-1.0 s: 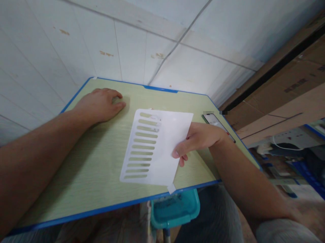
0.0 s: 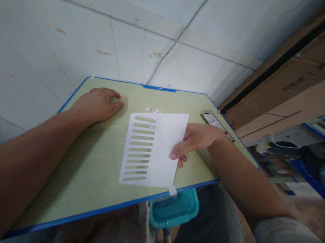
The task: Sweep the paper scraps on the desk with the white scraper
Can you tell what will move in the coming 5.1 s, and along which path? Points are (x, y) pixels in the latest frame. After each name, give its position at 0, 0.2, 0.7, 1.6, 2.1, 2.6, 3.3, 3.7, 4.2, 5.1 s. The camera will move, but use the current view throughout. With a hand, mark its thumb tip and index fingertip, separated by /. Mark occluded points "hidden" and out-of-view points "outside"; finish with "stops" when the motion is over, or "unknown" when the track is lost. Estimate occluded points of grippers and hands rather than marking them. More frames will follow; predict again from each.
white slotted plastic scraper: (154, 150) (153, 152) (151, 139) (170, 90) (172, 91) (178, 117) (184, 122) (184, 126) (185, 126) (178, 134)
right hand: (169, 165)/(173, 162) (170, 167)/(174, 164) (161, 155)/(165, 154) (161, 100)/(162, 105) (162, 108)/(166, 116) (168, 127)/(169, 141) (172, 134)/(170, 146) (172, 135)/(167, 146) (172, 136)/(168, 149) (166, 150)/(166, 164)

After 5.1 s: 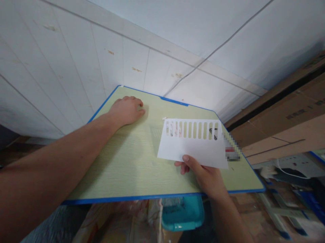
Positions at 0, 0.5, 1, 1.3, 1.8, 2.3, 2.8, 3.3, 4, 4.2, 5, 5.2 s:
white slotted plastic scraper: (192, 142) (192, 143) (187, 147) (184, 150) (182, 154) (177, 163) (231, 148) (204, 130) (192, 126) (191, 126) (186, 131) (191, 129)
small white paper scrap: hidden hidden (150, 172) (149, 177) (145, 186) (141, 199) hidden hidden hidden hidden hidden hidden
right hand: (181, 155)/(179, 168) (180, 157)/(180, 174) (178, 161)/(178, 177) (175, 165)/(179, 183) (174, 170)/(172, 185) (172, 180)/(168, 188) (213, 150)/(220, 149) (191, 136)/(189, 146) (181, 134)/(180, 143) (181, 133)/(179, 144) (179, 140)/(178, 152) (180, 139)/(180, 150)

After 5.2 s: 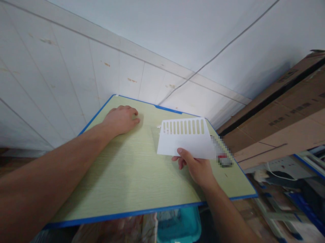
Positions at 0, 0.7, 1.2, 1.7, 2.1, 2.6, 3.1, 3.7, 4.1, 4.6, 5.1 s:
white slotted plastic scraper: (185, 138) (185, 145) (183, 146) (181, 149) (178, 155) (179, 160) (177, 162) (183, 167) (180, 169) (176, 169) (204, 161)
left hand: (138, 118)/(136, 115) (137, 118)/(135, 115) (138, 119)/(136, 115) (138, 119)/(136, 115) (138, 119)/(137, 116) (139, 119)/(136, 116) (139, 119)/(137, 115) (114, 138)/(108, 126) (90, 138)/(87, 129) (109, 140)/(105, 130) (105, 143)/(101, 135)
right hand: (176, 148)/(176, 160) (176, 153)/(173, 163) (175, 155)/(174, 167) (172, 161)/(173, 177) (169, 168)/(171, 182) (169, 173)/(169, 191) (169, 176)/(170, 190) (172, 184)/(172, 187) (168, 185)/(173, 181) (168, 191)/(167, 191) (197, 166)/(188, 174)

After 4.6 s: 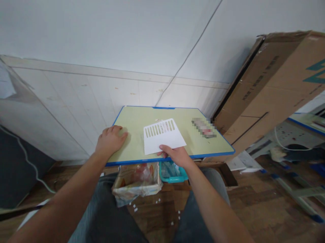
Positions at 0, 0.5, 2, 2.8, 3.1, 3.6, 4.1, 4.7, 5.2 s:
white slotted plastic scraper: (162, 136) (182, 132) (187, 120) (192, 127) (192, 127) (195, 136) (190, 141) (184, 141) (182, 143)
left hand: (125, 133)/(122, 129) (123, 134)/(120, 132) (143, 117)/(141, 115) (143, 118)/(142, 115) (143, 117)/(142, 115) (144, 118)/(143, 115) (144, 118)/(142, 115) (140, 125)/(138, 121) (135, 128)/(134, 123)
right hand: (158, 146)/(160, 150) (176, 134)/(174, 142) (181, 124)/(181, 129) (185, 131)/(186, 138) (185, 132)/(186, 140) (187, 139)/(186, 150) (181, 144)/(181, 155) (177, 146)/(177, 152) (175, 147)/(175, 157)

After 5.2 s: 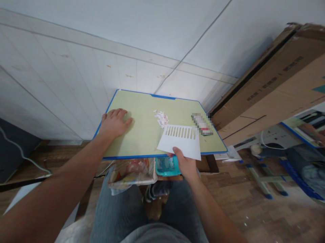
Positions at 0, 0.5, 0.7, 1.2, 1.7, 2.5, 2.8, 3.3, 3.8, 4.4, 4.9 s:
white slotted plastic scraper: (181, 141) (179, 144) (178, 146) (173, 145) (168, 144) (184, 129) (189, 124) (175, 117) (177, 118) (177, 118) (176, 123)
left hand: (131, 118)/(129, 112) (129, 120)/(127, 114) (129, 121)/(127, 114) (129, 120)/(127, 114) (129, 118)/(126, 113) (128, 116)/(124, 112) (129, 111)/(125, 109) (127, 108)/(125, 106) stops
right hand: (173, 145)/(172, 154) (171, 147)/(168, 157) (169, 149)/(166, 159) (165, 150)/(162, 159) (161, 150)/(157, 160) unknown

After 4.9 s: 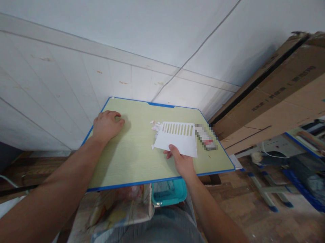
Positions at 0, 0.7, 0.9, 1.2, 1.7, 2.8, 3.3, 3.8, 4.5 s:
white slotted plastic scraper: (177, 138) (174, 144) (181, 150) (177, 152) (177, 153) (171, 158) (170, 159) (196, 146) (193, 140)
small white paper scrap: (152, 146) (149, 156) (148, 161) (148, 161) (147, 166) (145, 179) hidden hidden hidden
right hand: (169, 144)/(168, 154) (168, 152)/(167, 166) (173, 157)/(170, 168) (170, 158)/(167, 171) (169, 159)/(167, 173) (164, 166)/(165, 180) (163, 168)/(164, 183) (187, 150)/(185, 162) (183, 144)/(182, 153)

